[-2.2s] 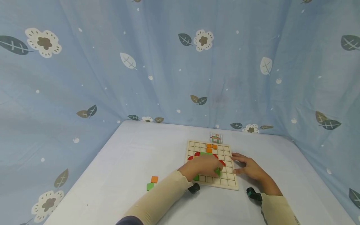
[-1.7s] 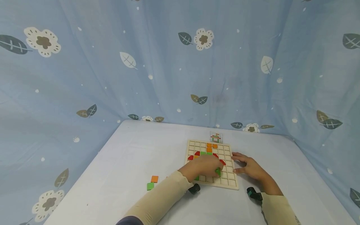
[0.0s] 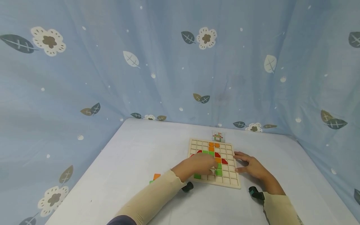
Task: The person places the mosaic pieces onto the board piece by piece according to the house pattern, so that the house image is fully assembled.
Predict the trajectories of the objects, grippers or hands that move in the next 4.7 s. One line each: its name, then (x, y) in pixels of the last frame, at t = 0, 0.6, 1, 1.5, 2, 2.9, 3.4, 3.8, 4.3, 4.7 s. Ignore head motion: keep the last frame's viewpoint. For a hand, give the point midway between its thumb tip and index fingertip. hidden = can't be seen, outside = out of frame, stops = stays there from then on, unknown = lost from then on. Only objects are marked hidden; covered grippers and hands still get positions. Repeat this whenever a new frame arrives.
left hand: (214, 175) (201, 172) (191, 172) (178, 170) (166, 174) (157, 181) (153, 183) (149, 182) (147, 182) (149, 179)

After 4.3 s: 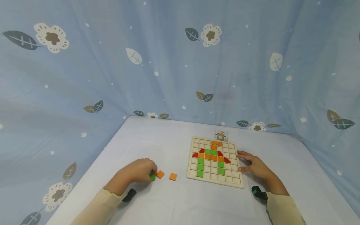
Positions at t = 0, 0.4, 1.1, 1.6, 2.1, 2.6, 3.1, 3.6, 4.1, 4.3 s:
green square tile: (152, 177) (154, 173) (168, 166) (179, 165) (187, 165) (197, 166) (206, 168) (213, 172) (221, 174) (223, 176)
left hand: (150, 180) (152, 177) (166, 170) (178, 169) (186, 169) (196, 170) (204, 172) (212, 176) (219, 178) (221, 179)

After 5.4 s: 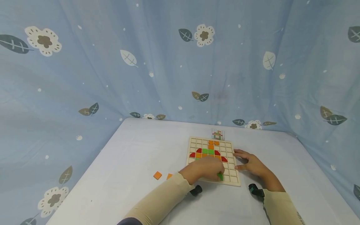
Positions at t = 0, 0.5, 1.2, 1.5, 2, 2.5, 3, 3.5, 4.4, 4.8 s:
orange square tile: (169, 176) (169, 176) (169, 176) (169, 176) (170, 176) (170, 176) (169, 177) (171, 176) (187, 173) (194, 171)
left hand: (218, 182) (216, 180) (199, 176) (187, 175) (178, 178) (170, 180) (168, 180) (168, 180) (186, 177) (193, 176)

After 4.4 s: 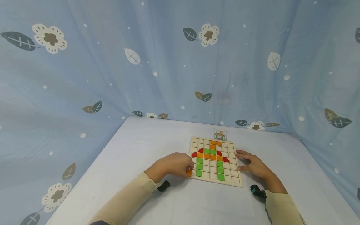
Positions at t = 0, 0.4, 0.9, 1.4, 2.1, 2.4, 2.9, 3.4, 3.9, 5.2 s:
orange square tile: (189, 173) (196, 171) (201, 171) (207, 172) (214, 175) stops
left hand: (188, 176) (195, 175) (198, 174) (207, 176) (213, 179) (214, 180) (212, 180) (205, 177) (190, 176) (159, 176)

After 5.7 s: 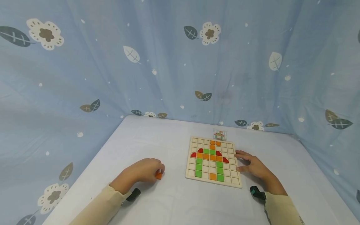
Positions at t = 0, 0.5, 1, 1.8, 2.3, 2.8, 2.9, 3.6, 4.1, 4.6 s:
orange square tile: (159, 176) (162, 174) (171, 172) (186, 169) (192, 168) (197, 169) (199, 170) (205, 173) stops
left hand: (156, 178) (160, 177) (169, 174) (185, 172) (192, 173) (196, 174) (197, 174) (205, 177) stops

